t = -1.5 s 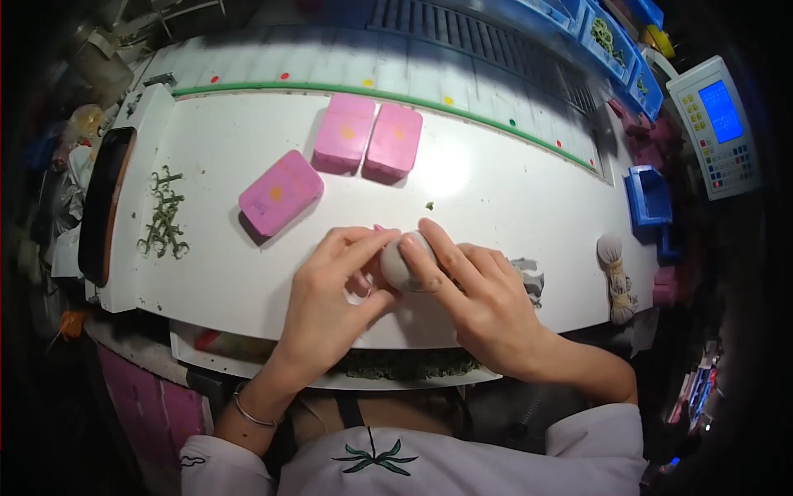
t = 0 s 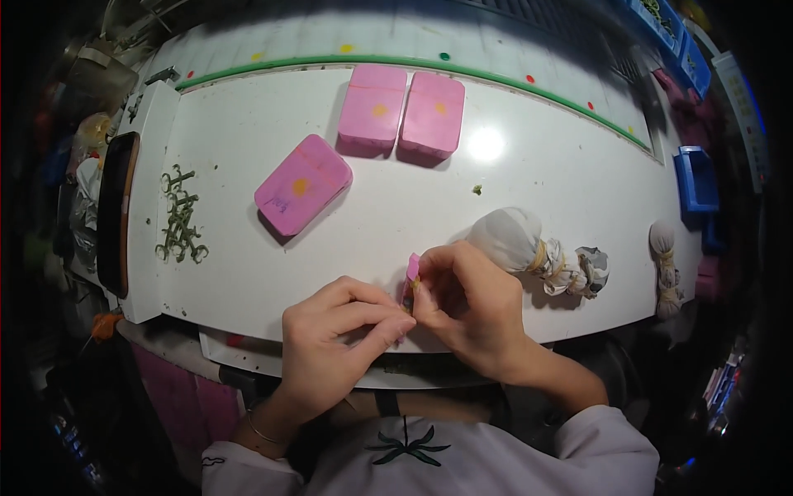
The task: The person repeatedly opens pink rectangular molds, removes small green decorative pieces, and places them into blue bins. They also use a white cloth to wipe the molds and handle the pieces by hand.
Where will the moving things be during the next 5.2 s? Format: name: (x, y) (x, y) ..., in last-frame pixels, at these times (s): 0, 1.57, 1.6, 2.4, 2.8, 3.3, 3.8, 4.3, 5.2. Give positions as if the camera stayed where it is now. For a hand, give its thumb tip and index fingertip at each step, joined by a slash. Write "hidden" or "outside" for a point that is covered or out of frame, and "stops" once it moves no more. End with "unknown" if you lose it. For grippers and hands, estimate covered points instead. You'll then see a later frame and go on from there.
large white cloth powder pouch: (528, 250) (454, 276) (455, 276) (442, 295) (438, 305) (480, 273) (475, 263) (453, 241) (495, 236)
pink and yellow curved mold insert: (411, 280) (408, 230) (407, 231) (406, 249) (405, 259) (411, 281) (421, 266) (433, 277) (433, 277)
left hand: (404, 324)/(403, 309) (414, 318)/(424, 246) (414, 318)/(426, 246) (412, 327)/(424, 245) (403, 322)/(416, 246) (407, 324)/(418, 248) (395, 298)/(411, 248) (377, 279)/(376, 231) (333, 210)/(282, 169)
right hand: (419, 288)/(426, 266) (492, 307)/(468, 254) (480, 309)/(452, 259) (463, 316)/(422, 284) (453, 326)/(419, 291) (534, 311)/(489, 252) (516, 309)/(476, 236) (490, 294)/(429, 225) (506, 282)/(470, 223)

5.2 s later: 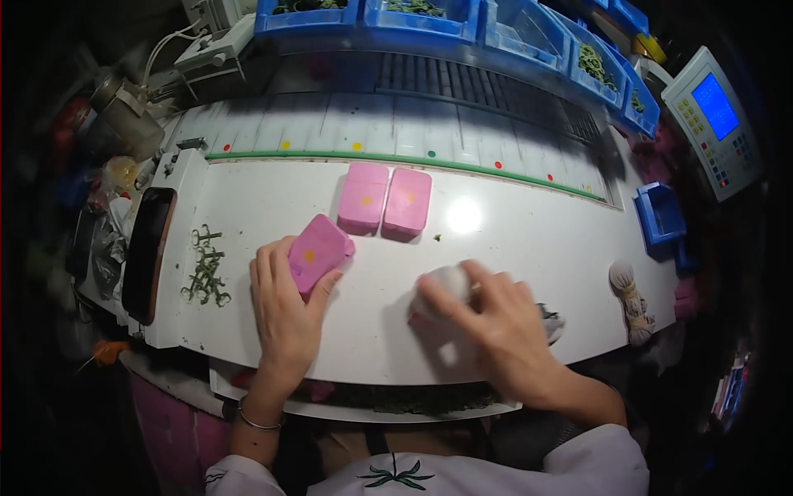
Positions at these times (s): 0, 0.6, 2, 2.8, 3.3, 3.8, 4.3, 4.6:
large white cloth powder pouch: (451, 288) (514, 287) stops
pink rubber mold with purple marking: (318, 253) (344, 280) (418, 310) (424, 314) (421, 327) (409, 331) (409, 350) (420, 344)
left hand: (332, 274)/(295, 240) (301, 258)/(363, 265) (413, 312)/(422, 288) (406, 298)/(434, 290) (413, 311)/(432, 296) (400, 319)/(420, 289) (388, 339)/(429, 309) (427, 341)/(433, 314)
right hand: (467, 324)/(432, 280) (408, 384)/(385, 351) (427, 304)/(415, 294) (445, 289)/(423, 293) (447, 291)/(437, 290) (435, 306)/(424, 290) (430, 334)/(414, 312) (432, 322)/(429, 279)

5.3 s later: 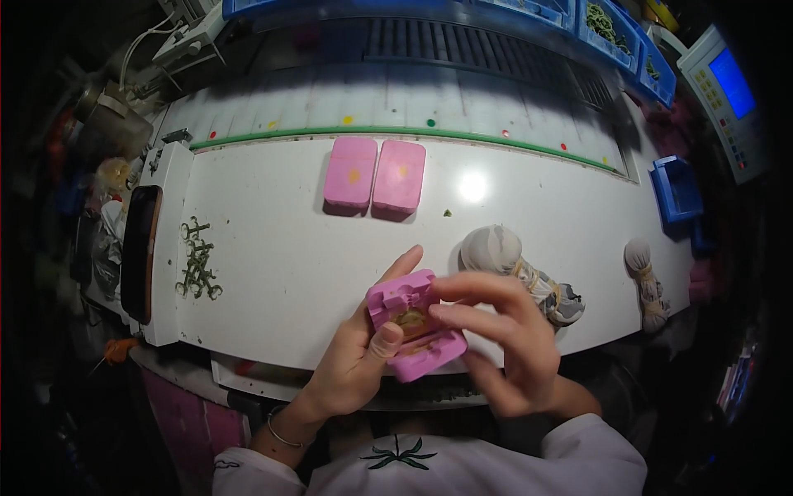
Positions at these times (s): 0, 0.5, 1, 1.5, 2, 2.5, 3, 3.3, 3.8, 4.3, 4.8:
pink rubber mold with purple marking: (415, 325) (452, 318) (500, 288) (457, 288) (298, 264) (193, 87) (188, 83) (185, 79) hidden hidden hidden
pink rubber mold with yellow dot: (399, 177) (399, 177) (399, 177) (399, 177) (399, 177) (399, 177) (399, 177) (412, 199) (404, 251) (398, 303) (389, 310)
left hand: (399, 322)/(406, 259) (456, 363)/(439, 258) (425, 327)/(422, 248) (308, 248)/(360, 245) (246, 257)/(288, 242) (219, 101)/(217, 105) (227, 101)/(212, 90) (389, 210)/(383, 169) (388, 236)/(384, 204) (386, 330)/(380, 264) (382, 310)/(367, 265)
right hand: (463, 353)/(439, 309) (453, 342)/(453, 291) (435, 325)/(436, 276) (383, 275)/(378, 236) (362, 294)/(355, 274) (415, 273)/(406, 247) (418, 216)/(439, 140) (413, 236)/(408, 149) (396, 291)/(404, 198) (382, 318)/(409, 321) (417, 309)/(406, 324)

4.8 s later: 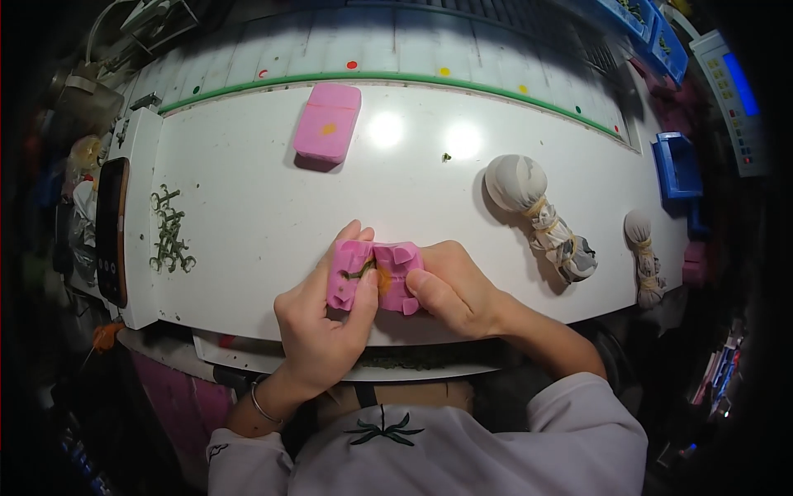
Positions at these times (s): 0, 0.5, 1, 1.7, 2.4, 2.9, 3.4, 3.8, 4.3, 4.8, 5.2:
pink rubber mold with yellow dot: (375, 277) (346, 269) (379, 283) (366, 263) (375, 260) (366, 248) (380, 253) (378, 254) (377, 251) (384, 267) (391, 273)
pink and yellow U-shaped mold insert: hidden (319, 262) (379, 299) (370, 301) (384, 291) (383, 293) (391, 298) (391, 301) (388, 299) (392, 316) (399, 323)
green wax ring: (359, 269) (321, 248) (383, 271) (380, 269) (386, 262) (380, 257) (395, 273) (395, 275) (393, 274) (397, 292) (400, 299)
small green wax stub: hidden hidden hidden (380, 219) (394, 220) (383, 215) hidden hidden hidden hidden (441, 176)
left hand: (368, 277)/(351, 227) (261, 267)/(377, 216) (322, 254)/(387, 211) (337, 299)/(362, 192) (319, 259)/(385, 203) (321, 259)/(372, 204) (352, 255)/(394, 210) (350, 264)/(391, 209) (348, 272)/(388, 210) (351, 289)/(389, 226) (359, 299)/(395, 229)
right hand: (407, 277)/(395, 292) (405, 329)/(386, 368) (406, 211)/(404, 226) (436, 230)/(409, 197) (418, 254)/(399, 208) (417, 277)/(406, 214) (409, 238)/(410, 238) (410, 259)/(412, 235) (415, 273)/(413, 241) (422, 281)/(422, 257) (429, 280)/(415, 243)

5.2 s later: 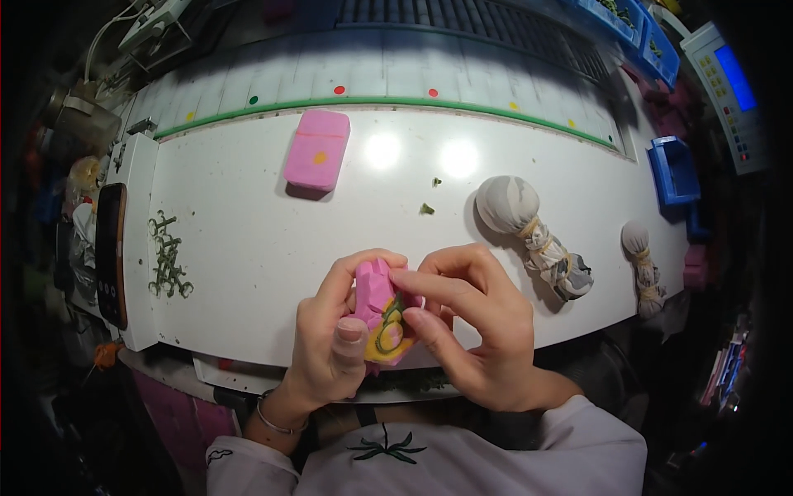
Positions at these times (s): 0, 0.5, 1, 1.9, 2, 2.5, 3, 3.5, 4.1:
pink rubber mold with yellow dot: (379, 304) (386, 300) (383, 297) (364, 279) (343, 260) (394, 249) stops
pink and yellow U-shaped mold insert: (387, 353) (394, 350) (395, 340) (391, 299) (391, 295) (403, 176) stops
green wax ring: (390, 327) (397, 328) (398, 327) (418, 334) (466, 288) (462, 326) (429, 350) (453, 363) (252, 296)
left hand: (346, 331)/(386, 256) (364, 286)/(398, 255) (343, 268)/(389, 247) (380, 273)/(351, 210) (367, 261)/(338, 204) (470, 363)/(454, 289) (440, 349)/(430, 319) (436, 352)/(449, 337) (249, 307)/(256, 285)
right hand: (420, 307)/(403, 272) (416, 314)/(418, 306) (415, 314)/(416, 304) (444, 319)/(439, 301) (491, 279)/(487, 266) (500, 307)/(476, 306) (466, 345)/(452, 319) (455, 348)/(446, 324) (321, 386)/(309, 371)

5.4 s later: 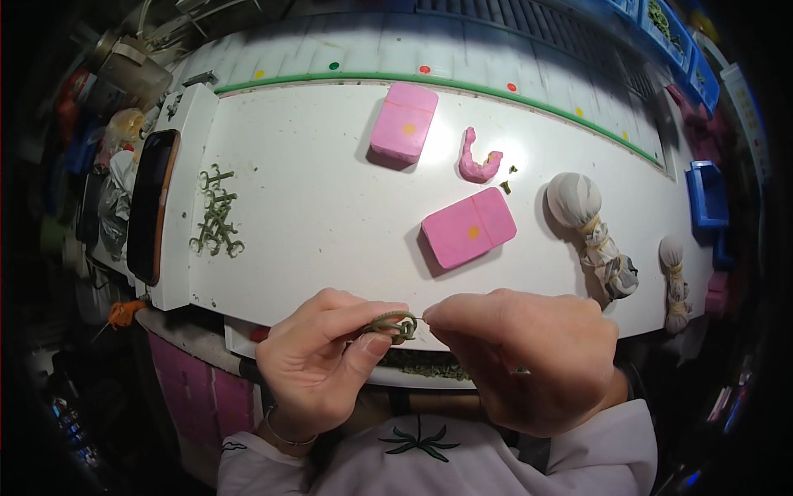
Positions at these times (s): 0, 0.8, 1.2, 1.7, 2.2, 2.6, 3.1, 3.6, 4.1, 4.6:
green wax ring: (393, 326) (403, 305) (420, 317) (415, 310) (393, 322) (424, 346) (433, 349) (443, 349) stops
small metal blade: (421, 320) (431, 334) (456, 320) (423, 338) (438, 349) (471, 345) (471, 349) (479, 345) (477, 337) hidden
left hand: (385, 333)/(393, 305) (394, 317)/(399, 285) (394, 320)/(407, 291) (381, 319)/(397, 287) (375, 322)/(374, 283) (394, 355)/(388, 326) (401, 372)/(398, 338) (409, 359)/(399, 340) (411, 358)/(402, 337) (413, 362)/(397, 332)
right hand: (445, 328)/(434, 321) (455, 321)/(448, 320) (474, 327)/(473, 309) (444, 348)/(439, 332) (464, 356)/(462, 341) (483, 355)/(480, 336) (475, 356)/(480, 331) (493, 343)/(496, 322) (488, 343)/(490, 323) (481, 342)/(483, 319)

